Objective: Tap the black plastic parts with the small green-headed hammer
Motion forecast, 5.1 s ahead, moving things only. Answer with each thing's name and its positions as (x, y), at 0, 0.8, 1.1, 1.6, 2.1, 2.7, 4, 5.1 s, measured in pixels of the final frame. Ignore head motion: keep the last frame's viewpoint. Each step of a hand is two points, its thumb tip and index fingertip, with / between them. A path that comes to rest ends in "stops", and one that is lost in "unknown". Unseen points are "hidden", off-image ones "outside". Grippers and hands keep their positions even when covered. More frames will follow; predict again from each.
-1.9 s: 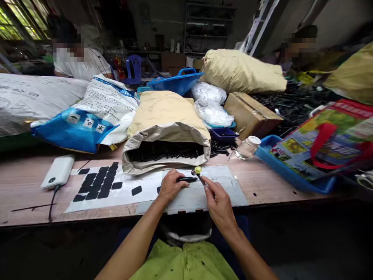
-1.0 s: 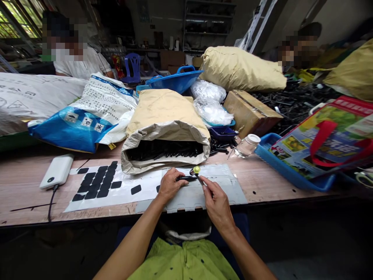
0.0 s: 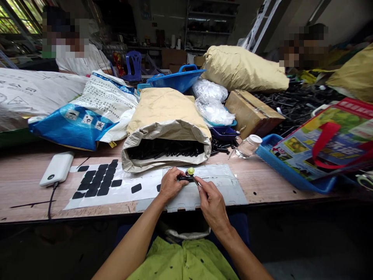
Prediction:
small green-headed hammer: (192, 175) (190, 178) (193, 179) (221, 165) (220, 162) (220, 163) (222, 160) (197, 174)
black plastic part: (185, 178) (183, 178) (184, 178) (187, 178) (198, 230) hidden hidden hidden
left hand: (186, 181)/(185, 177) (186, 181)/(185, 178) (186, 180)/(185, 178) (186, 179)/(185, 177) (195, 234)/(196, 231) (166, 153)/(165, 151) (185, 180)/(185, 177) (185, 180)/(186, 176)
right hand: (201, 186)/(196, 176) (199, 189)/(193, 179) (203, 190)/(197, 179) (228, 174)/(226, 168) (227, 172)/(225, 165) (226, 172)/(225, 165) (227, 170)/(225, 161) (208, 186)/(202, 176)

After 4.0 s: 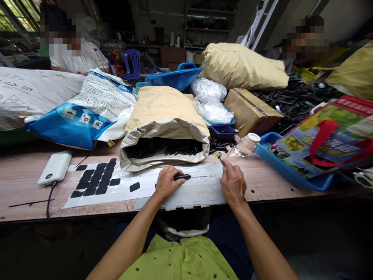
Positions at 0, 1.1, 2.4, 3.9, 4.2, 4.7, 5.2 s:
small green-headed hammer: (220, 158) (195, 173) (220, 159) (204, 167) (193, 174) (193, 179) (219, 162)
left hand: (183, 179)/(183, 175) (183, 179)/(184, 175) (195, 209)/(193, 212) (185, 181)/(186, 177) (186, 180)/(186, 176) (185, 180)/(186, 176) (185, 177)/(186, 176)
right hand: (224, 168)/(223, 159) (205, 184)/(199, 174) (225, 168)/(225, 162) (212, 178)/(207, 170) (201, 187)/(196, 175) (203, 189)/(197, 179) (225, 170)/(223, 163)

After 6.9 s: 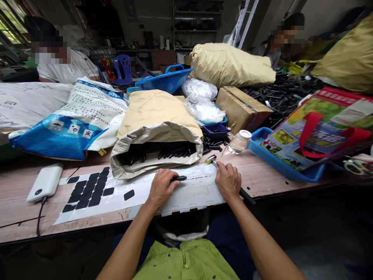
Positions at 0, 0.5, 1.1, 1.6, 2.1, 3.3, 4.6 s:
small green-headed hammer: (213, 162) (206, 163) (184, 176) (183, 180) (185, 176) (212, 163) (212, 163)
black plastic part: (178, 178) (178, 182) (176, 181) (175, 180) (177, 180) (196, 236) hidden
left hand: (178, 179)/(177, 177) (179, 184)/(179, 180) (178, 183)/(178, 178) (179, 182)/(178, 179) (179, 183)/(178, 179) (195, 240)/(199, 233) (171, 172)/(168, 172)
right hand: (219, 169)/(217, 162) (212, 172)/(209, 165) (192, 186)/(187, 177) (191, 189)/(186, 181) (193, 187)/(188, 178) (218, 171)/(217, 165) (218, 171)/(217, 165)

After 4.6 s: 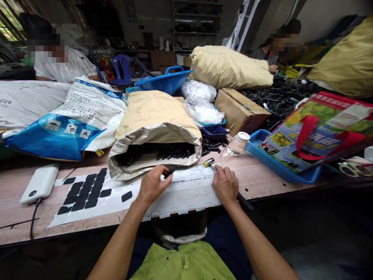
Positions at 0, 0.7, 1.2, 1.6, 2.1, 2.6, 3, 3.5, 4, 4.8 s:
small green-headed hammer: (211, 165) (202, 167) (177, 184) (186, 181) (213, 165) stops
black plastic part: (168, 173) (177, 183) (172, 183) (176, 183) (177, 183) (187, 200) hidden hidden hidden hidden
left hand: (170, 174)/(167, 173) (176, 186)/(175, 183) (177, 185)/(176, 184) (177, 186)/(177, 183) (177, 185)/(176, 183) (186, 204)/(186, 200) (185, 229)/(184, 222) (156, 240)/(161, 234) (162, 240)/(165, 242) (181, 197)/(184, 189)
right hand: (217, 173)/(216, 166) (207, 178)/(205, 170) (189, 194)/(182, 184) (195, 191)/(190, 181) (218, 172)/(217, 167) stops

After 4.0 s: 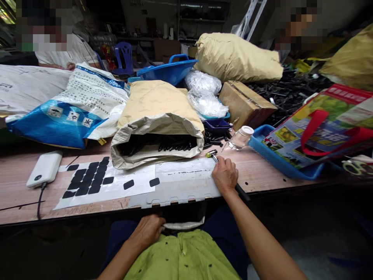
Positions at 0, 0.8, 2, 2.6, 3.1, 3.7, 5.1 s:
left hand: (162, 227)/(165, 228) (181, 188)/(185, 180) (179, 185)/(183, 179) (180, 185)/(183, 179) (179, 184)/(184, 179) (151, 140)/(145, 135) (167, 149)/(165, 148)

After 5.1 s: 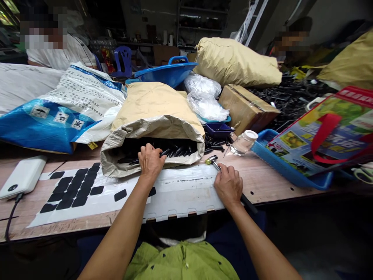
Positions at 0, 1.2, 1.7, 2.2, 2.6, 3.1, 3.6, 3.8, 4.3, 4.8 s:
small green-headed hammer: (214, 163) (185, 181) (186, 180) (214, 165) (217, 163) stops
black plastic part: (163, 153) (176, 183) (177, 183) (179, 183) (180, 182) hidden hidden hidden hidden hidden
black plastic part: hidden hidden hidden hidden hidden hidden hidden hidden (142, 160) (179, 181)
left hand: (164, 154)/(162, 153) (180, 186)/(179, 182) stops
right hand: (220, 172)/(220, 165) (194, 194)/(188, 182) (194, 195)/(188, 180) (221, 175)/(218, 166) (223, 171)/(221, 163) stops

